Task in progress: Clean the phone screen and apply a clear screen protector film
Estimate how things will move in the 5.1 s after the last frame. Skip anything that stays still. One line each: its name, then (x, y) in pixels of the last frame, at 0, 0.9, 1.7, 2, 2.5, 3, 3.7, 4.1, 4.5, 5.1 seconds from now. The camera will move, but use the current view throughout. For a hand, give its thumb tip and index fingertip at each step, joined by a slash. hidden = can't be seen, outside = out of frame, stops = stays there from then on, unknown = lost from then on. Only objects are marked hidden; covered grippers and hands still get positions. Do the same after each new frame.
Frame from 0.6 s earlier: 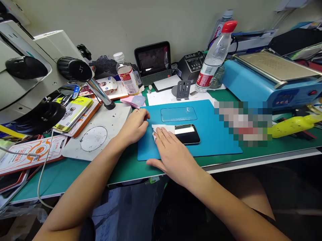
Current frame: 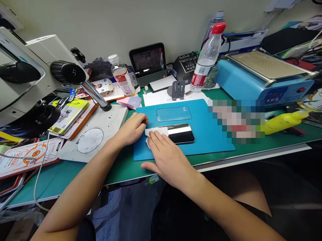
white cleaning wipe: (155, 134) (178, 133) (154, 131) (170, 143) (189, 142) (187, 129) (156, 138) (180, 144) (191, 140) (196, 143)
left hand: (143, 124)/(146, 126) (145, 125)/(148, 126) (141, 121)/(144, 123) (141, 121)/(144, 123) (141, 121)/(144, 123) (143, 120)/(145, 123) (140, 119)/(142, 119) (141, 120)/(143, 120) (142, 121)/(143, 123) (143, 121)/(144, 124)
right hand: (139, 166)/(147, 138) (164, 156)/(171, 130) (137, 160)/(147, 133) (159, 176)/(161, 145) (178, 170)/(180, 141) (171, 149)/(178, 127) (139, 165)/(148, 137) (170, 168)/(172, 143) (181, 161)/(182, 140) (183, 169)/(185, 142)

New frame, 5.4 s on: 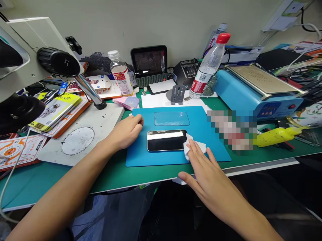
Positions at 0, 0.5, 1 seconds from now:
white cleaning wipe: (194, 147) (187, 133) (147, 139)
right hand: (178, 173)/(183, 145) (174, 146)/(177, 129) (127, 168)/(139, 137)

